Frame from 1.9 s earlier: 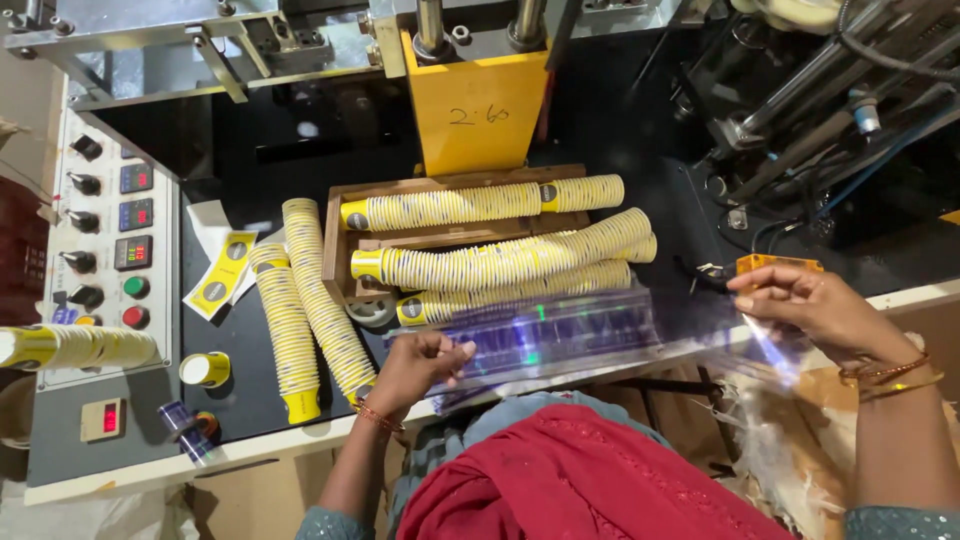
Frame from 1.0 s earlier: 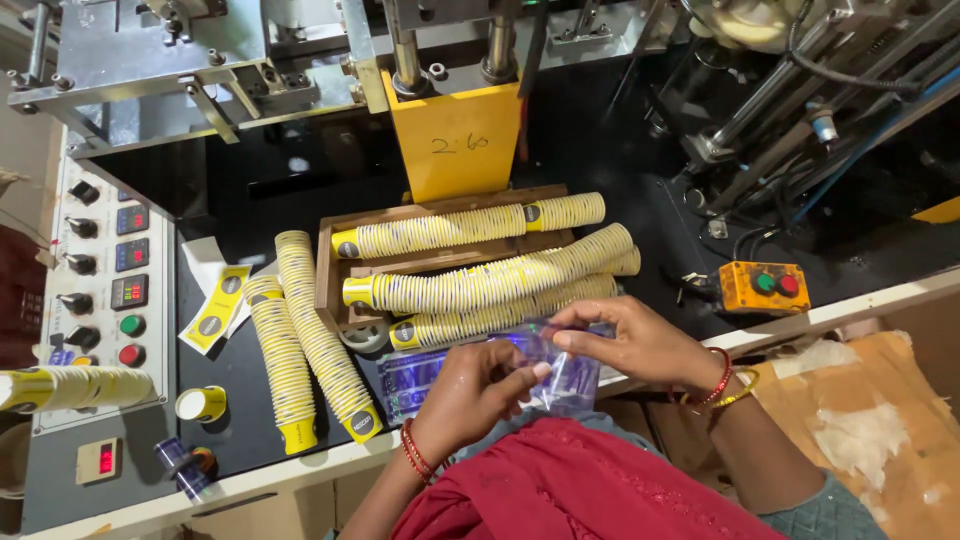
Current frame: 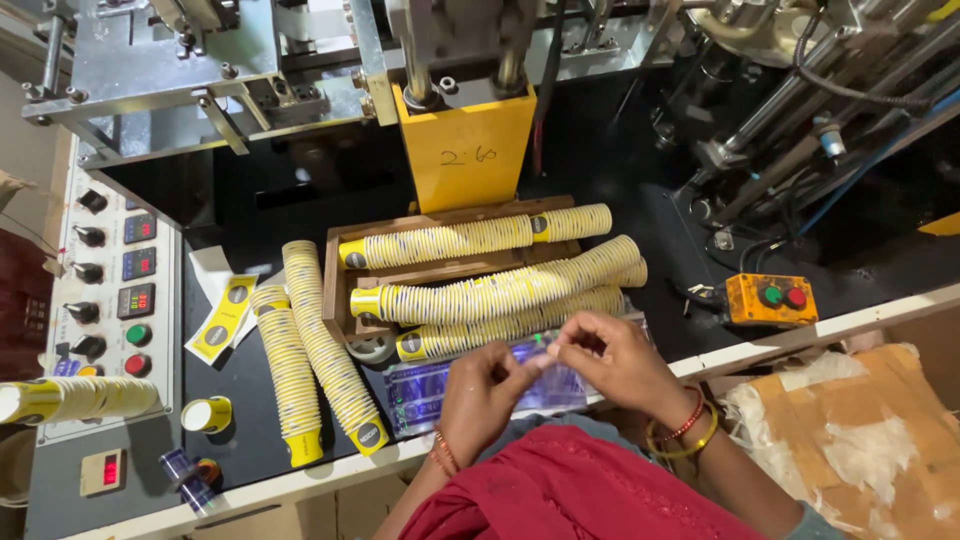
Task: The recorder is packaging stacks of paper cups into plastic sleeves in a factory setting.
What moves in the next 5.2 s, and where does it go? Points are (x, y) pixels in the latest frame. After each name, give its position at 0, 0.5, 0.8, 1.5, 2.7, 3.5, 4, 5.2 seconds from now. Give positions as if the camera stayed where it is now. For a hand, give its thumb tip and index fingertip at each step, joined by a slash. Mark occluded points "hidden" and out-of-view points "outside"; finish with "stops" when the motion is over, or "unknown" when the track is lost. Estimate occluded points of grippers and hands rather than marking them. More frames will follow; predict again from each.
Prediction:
clear plastic sleeve with purple print: (543, 368) (521, 368) (477, 356) (445, 318) (379, 229) (461, 220) (401, 464) (586, 349)
stack of yellow paper cups: (438, 243) (438, 243) (438, 243) (447, 257) (489, 326) (507, 347) (394, 477) (612, 394)
left hand: (549, 371)/(516, 390) (516, 336)/(512, 330) (471, 295)/(470, 304) (372, 278)/(369, 272) (363, 118)/(366, 104) (497, 368)/(500, 346) (605, 443)/(614, 416) (548, 322)/(554, 302)
right hand: (552, 352)/(562, 353) (536, 349)/(548, 353) (493, 382)/(505, 375) (524, 251)/(537, 255) (468, 263)/(428, 203) (568, 363)/(531, 292) (549, 411)/(508, 341) (599, 243)/(569, 223)

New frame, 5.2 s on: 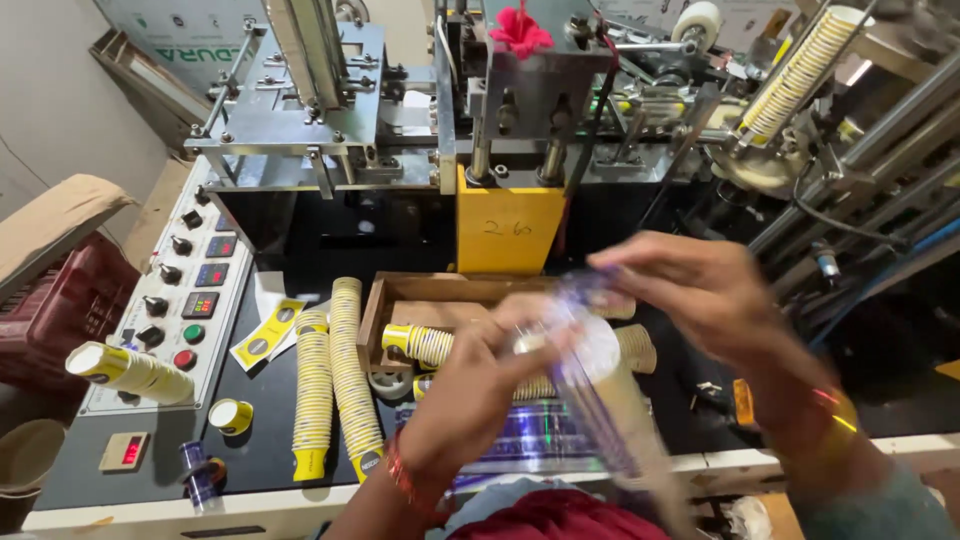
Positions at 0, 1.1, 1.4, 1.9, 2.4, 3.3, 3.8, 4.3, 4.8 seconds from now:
clear plastic sleeve with purple print: (597, 382) (542, 391) (529, 395) (494, 438) outside hidden hidden hidden hidden
stack of yellow paper cups: (615, 413) (559, 424) (540, 419) (497, 437) outside hidden hidden hidden hidden
stack of yellow paper cups: (589, 303) (589, 303) (589, 303) (589, 303) (589, 303) (589, 303) (589, 303) (454, 287) (469, 295)
stack of yellow paper cups: (438, 347) (438, 347) (438, 347) (438, 347) (438, 347) (532, 351) (607, 303) (575, 288) (614, 292)
left hand: (568, 351)/(575, 337) (533, 353)/(527, 335) (503, 350)/(494, 320) (500, 468)/(447, 383) outside (451, 357)/(463, 325) (516, 314)/(528, 283) (499, 310)/(506, 282) (561, 301)/(557, 278)
right hand: (617, 299)/(594, 281) (544, 350)/(570, 331) (559, 337)/(552, 315) unknown

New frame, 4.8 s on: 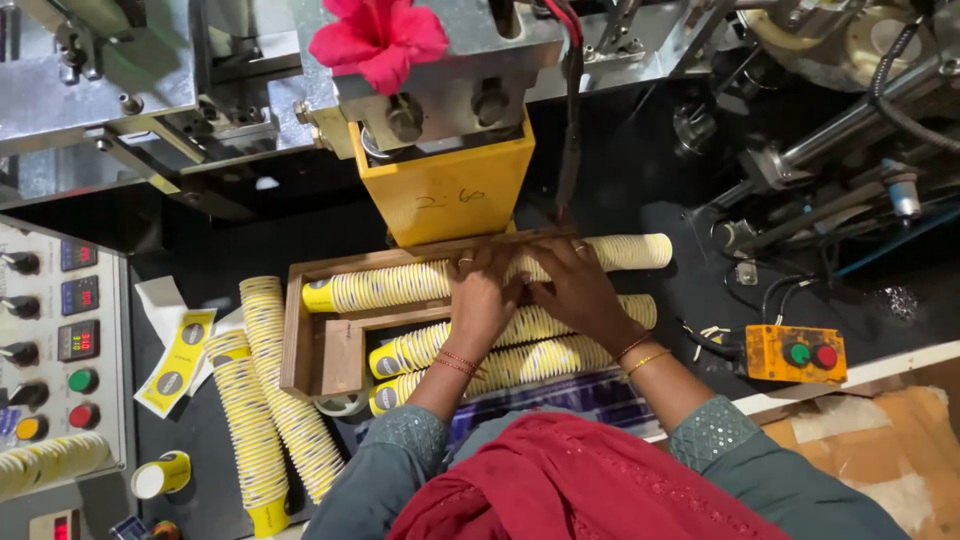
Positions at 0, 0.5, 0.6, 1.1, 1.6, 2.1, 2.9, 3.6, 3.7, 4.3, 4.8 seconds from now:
stack of yellow paper cups: (593, 253) (610, 256) stops
clear plastic sleeve with purple print: hidden hidden hidden (522, 423) (568, 423) (651, 411) (571, 523) (519, 495) (542, 479) (504, 470) (446, 374)
left hand: (525, 276)/(518, 247) (506, 299)/(500, 275) (488, 353)/(488, 341) (488, 464)/(474, 427) (395, 441)/(399, 418) (445, 447)/(427, 418) (534, 502)/(537, 482) (533, 469)/(504, 479) (534, 467)/(498, 478) (502, 447)/(502, 432) (393, 325)/(390, 333)
right hand: (534, 285)/(527, 247) (575, 297)/(570, 264) (594, 332)/(594, 314) (590, 431)/(597, 412) (730, 374)/(725, 359) (859, 351)/(844, 339) (568, 473)/(555, 444) (534, 477)/(550, 446) (541, 452)/(553, 441) (523, 430)/(528, 430) (492, 409)/(506, 404)

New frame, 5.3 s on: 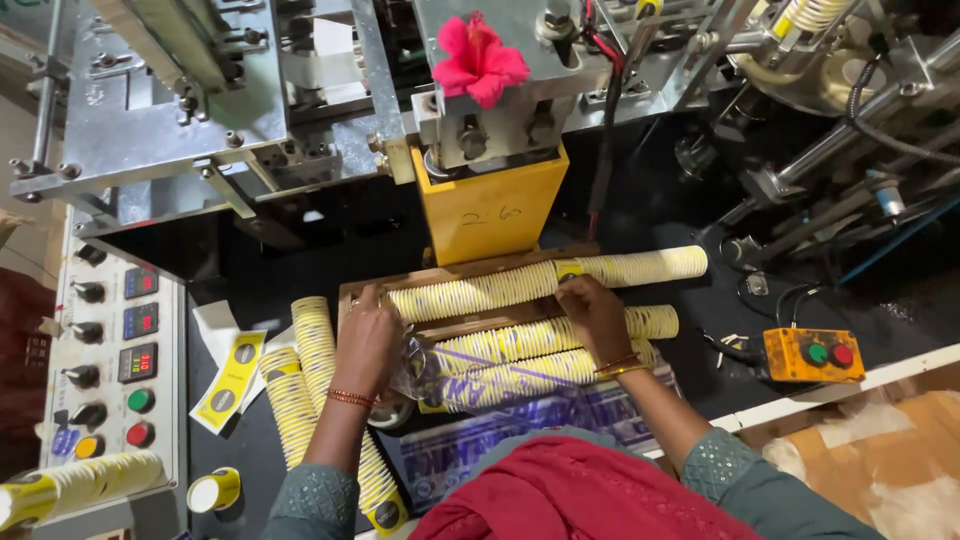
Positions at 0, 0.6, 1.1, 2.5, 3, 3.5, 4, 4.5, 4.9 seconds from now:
stack of yellow paper cups: (462, 295) (462, 293) (459, 294) (545, 415) (515, 425) (567, 477) (552, 502) (566, 461) (557, 495)
stack of yellow paper cups: (633, 268) (633, 268) (652, 262) (652, 288) stops
clear plastic sleeve with purple print: (473, 372) (501, 372) (564, 391) (461, 365) (439, 364) (467, 407) (477, 349) (513, 303) (549, 464)
left hand: (391, 325)/(386, 322) (449, 320)/(447, 314) (524, 325)/(521, 324) (440, 283)/(459, 283) (425, 299)/(457, 281) (469, 340)/(465, 330) (426, 275)/(434, 240) (542, 423)/(540, 412) outside
right hand: (558, 295)/(564, 293) (559, 294)/(564, 288) (578, 286)/(595, 274) (520, 366)/(520, 262) (590, 532)/(563, 404) (556, 406)/(516, 286) (497, 428)/(469, 305) (573, 353)/(557, 332) outside

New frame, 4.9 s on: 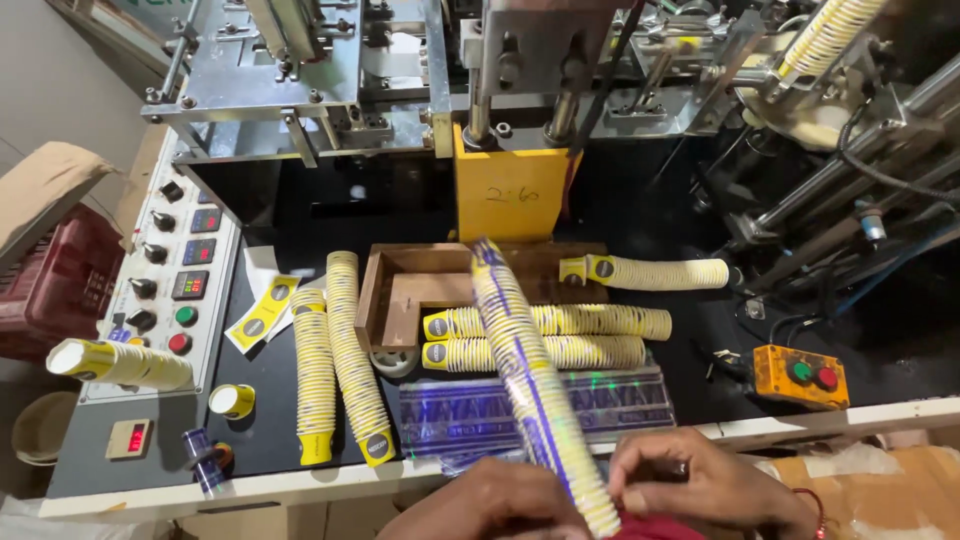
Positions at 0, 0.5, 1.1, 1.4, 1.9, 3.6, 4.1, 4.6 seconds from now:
stack of yellow paper cups: (540, 390) (540, 405) (588, 342) (567, 369) (595, 381) (473, 397) outside hidden
clear plastic sleeve with purple print: (537, 382) (548, 411) (597, 323) (570, 341) (592, 368) (471, 394) outside hidden
left hand: (575, 527)/(583, 511) (662, 388)/(668, 364) (505, 320)/(516, 293) (554, 335)/(570, 329) (608, 396)/(607, 358) (401, 398)/(406, 385) outside outside
right hand: (624, 497)/(611, 488) (611, 383)/(587, 337) (660, 315)/(638, 293) (666, 333)/(659, 305) (615, 337)/(606, 322) (529, 332)/(538, 330) unknown

